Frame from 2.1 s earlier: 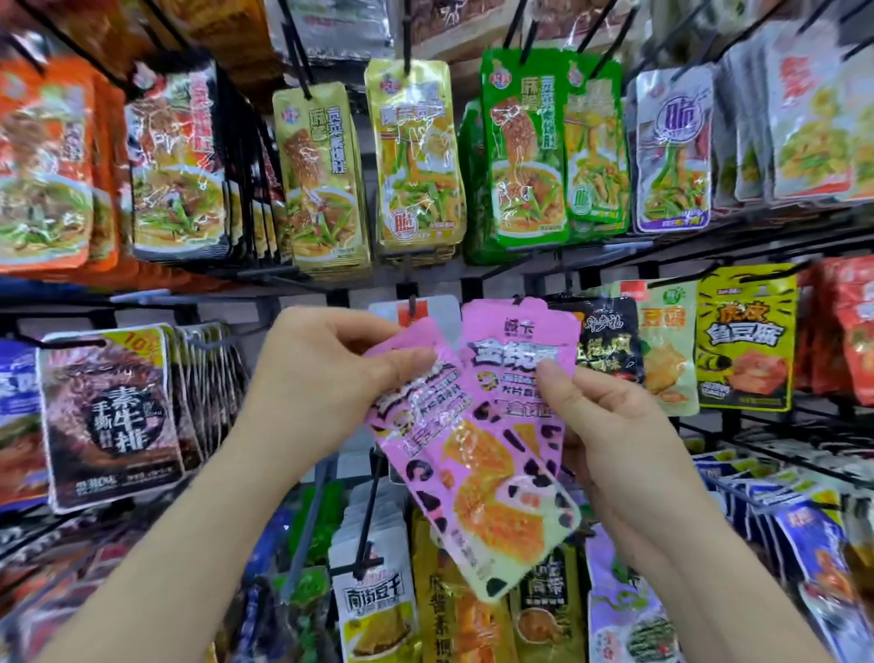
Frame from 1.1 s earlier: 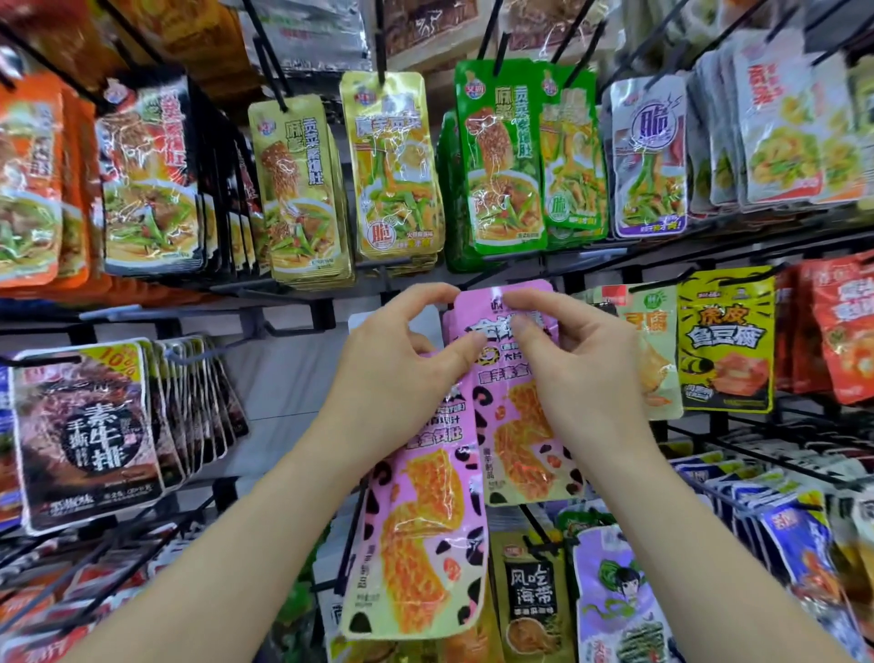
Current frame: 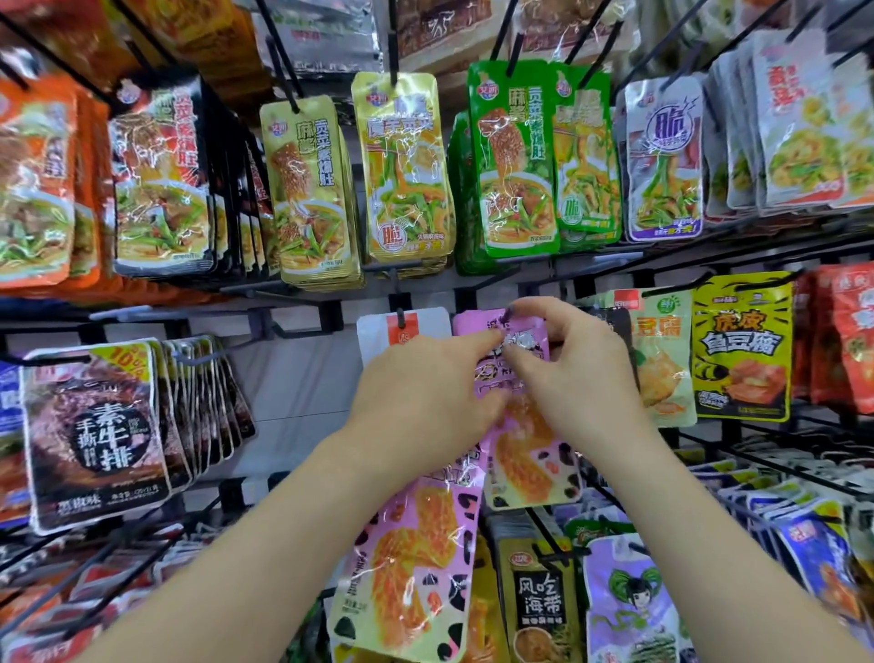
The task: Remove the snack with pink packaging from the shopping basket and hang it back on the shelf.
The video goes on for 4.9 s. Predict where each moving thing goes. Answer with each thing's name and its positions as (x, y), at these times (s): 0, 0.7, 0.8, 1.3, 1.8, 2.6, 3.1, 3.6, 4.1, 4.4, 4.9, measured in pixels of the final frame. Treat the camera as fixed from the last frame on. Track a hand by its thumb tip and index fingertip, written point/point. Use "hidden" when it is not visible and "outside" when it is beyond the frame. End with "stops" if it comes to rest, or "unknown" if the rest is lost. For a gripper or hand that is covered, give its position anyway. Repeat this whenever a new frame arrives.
pink snack packet: (526, 414) (495, 347) (495, 347) hidden hidden hidden hidden hidden hidden hidden hidden
pink snack packet: (414, 536) (484, 518) (508, 515) (525, 435) (525, 413) (519, 403) (503, 393) (495, 393) (501, 392) (492, 387) (484, 386)
left hand: (515, 370)/(510, 303) (476, 392)/(488, 328) (491, 387)/(478, 338) (497, 326)/(501, 299) (498, 307)/(504, 279) (465, 404)/(479, 347) (473, 445)/(480, 388) (423, 462)/(449, 389) (467, 400)/(457, 375) (450, 382)/(445, 379) (419, 448)/(434, 373)
right hand: (506, 340)/(503, 301) (493, 405)/(473, 377) (482, 433)/(474, 370) (503, 351)/(506, 315) (504, 331)/(514, 286) (510, 371)/(512, 299) (530, 385)/(525, 340) (510, 423)/(490, 356) (514, 406)/(491, 350) (508, 403)/(489, 348) (499, 404)/(482, 345)

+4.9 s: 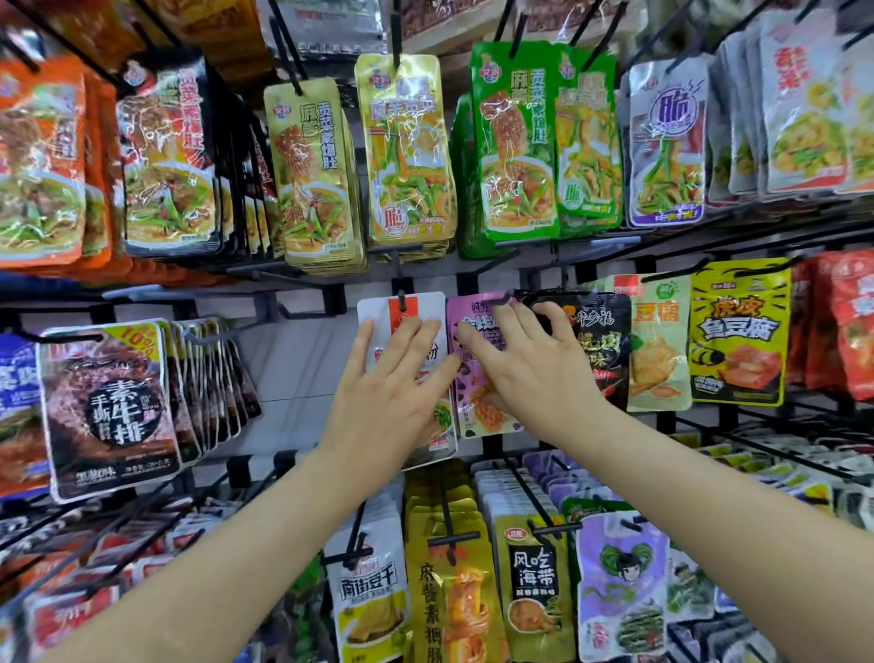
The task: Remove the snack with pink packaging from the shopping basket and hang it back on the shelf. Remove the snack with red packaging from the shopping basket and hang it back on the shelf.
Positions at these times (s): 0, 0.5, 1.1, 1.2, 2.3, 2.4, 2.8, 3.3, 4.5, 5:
left hand: (420, 428)/(435, 355) (430, 429)/(444, 365) (427, 528)/(459, 505) outside unknown
right hand: (498, 387)/(482, 328) (491, 395)/(488, 334) (526, 542)/(506, 529) outside unknown

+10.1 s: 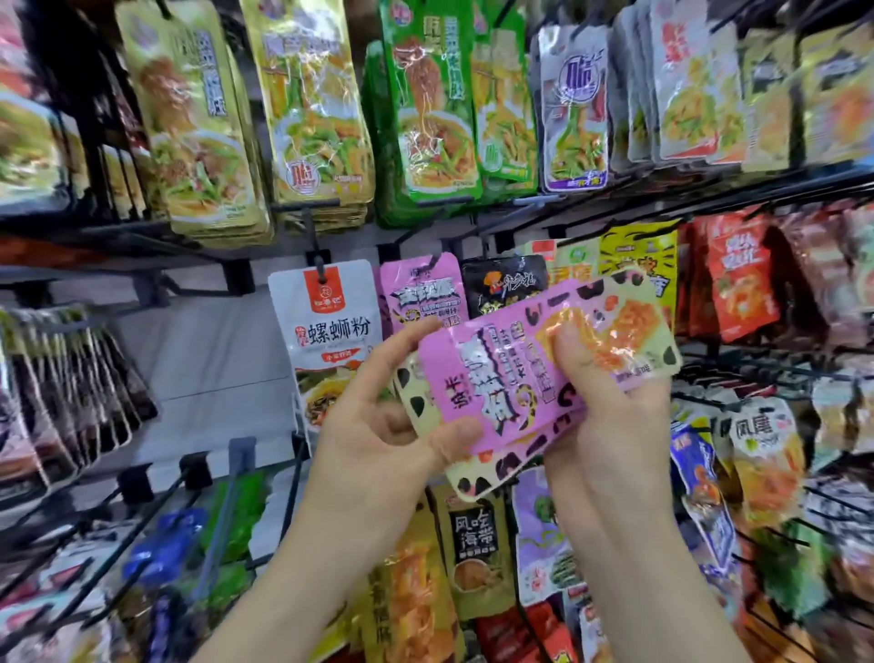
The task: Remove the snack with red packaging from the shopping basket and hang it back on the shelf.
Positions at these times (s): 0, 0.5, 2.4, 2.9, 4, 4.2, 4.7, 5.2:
pink snack packet: hidden hidden (497, 381) (465, 356) (418, 333) (415, 336) (393, 286) (393, 286)
bunch of pink snack packets: (544, 366) (543, 370) (406, 467) (383, 438) (344, 441) (348, 446) (353, 436) (339, 360)
left hand: (493, 436)/(455, 318) (445, 375)/(458, 363) (385, 351)/(450, 342) (369, 333)/(443, 232) (319, 351)/(350, 335) (326, 349)/(353, 339) (332, 350)/(357, 335) (267, 320)/(259, 296)
right hand: (561, 327)/(594, 305) (585, 331)/(555, 344) (446, 315)/(441, 328) (448, 256)/(446, 285) (436, 371)/(411, 310) (433, 355)/(415, 286) (374, 331)/(344, 342) (428, 379)/(419, 350)

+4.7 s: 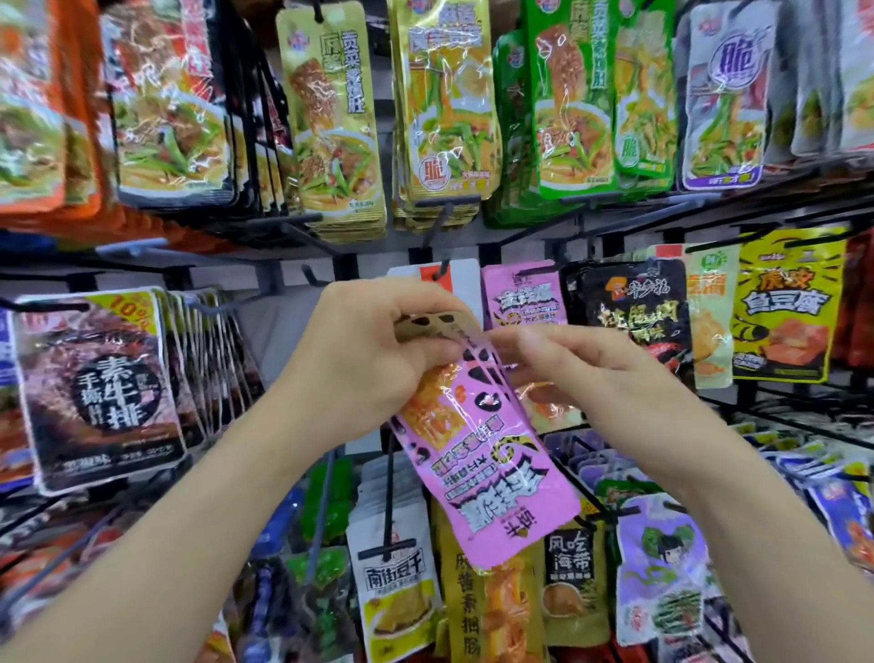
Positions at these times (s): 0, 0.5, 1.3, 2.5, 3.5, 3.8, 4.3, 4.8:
bunch of pink snack packets: (475, 440) (462, 360) (508, 381) (545, 359) (557, 324) (555, 359) (535, 381) (519, 376)
pink snack packet: hidden hidden hidden (565, 385) (567, 386) (560, 333) (537, 324) (524, 317)
left hand: (454, 349)/(488, 337) (391, 315)/(393, 291) (541, 451)/(480, 357) (547, 397)/(565, 244) (558, 358)/(564, 253) (533, 373)/(554, 286) (526, 395)/(559, 323) (513, 398)/(533, 347)
right hand: (505, 334)/(470, 343) (560, 388)/(542, 356) (538, 358)/(548, 355) (569, 247)/(580, 242) (564, 253)/(570, 250) (554, 307)/(561, 247) (574, 365)/(540, 294) (548, 370)/(530, 311)

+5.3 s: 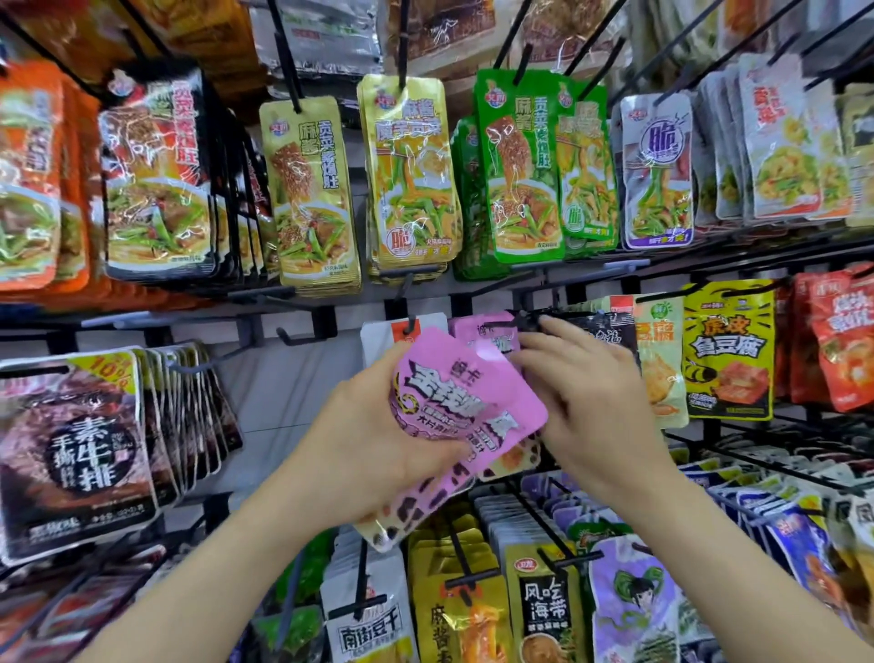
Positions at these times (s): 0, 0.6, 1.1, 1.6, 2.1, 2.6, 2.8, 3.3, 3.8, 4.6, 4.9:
bunch of pink snack packets: (451, 427) (440, 434) (428, 431) (438, 443) (438, 460) (411, 469) (413, 468) (452, 457) (512, 416) (531, 423) (517, 417)
pink snack packet: hidden (518, 425) (546, 406) (547, 400) (530, 398) (495, 369) (488, 357) (501, 347) hidden hidden hidden
left hand: (468, 454)/(459, 382) (512, 441)/(489, 384) (485, 418)/(498, 307) (494, 380)/(518, 330) (496, 421)/(504, 319) (458, 412)/(468, 349) (441, 398)/(469, 352) (456, 410)/(442, 315) (524, 501)/(557, 390) (519, 392)/(508, 298) (506, 394)/(502, 303)
right hand: (523, 385)/(508, 355) (544, 356)/(528, 365) (565, 303)/(570, 300) (539, 306)/(530, 301) (503, 357)/(522, 314) (496, 435)/(489, 369) (479, 418)/(475, 345) (487, 380)/(493, 349) (525, 328)/(540, 317) (519, 327)/(525, 305) (508, 374)/(523, 331)

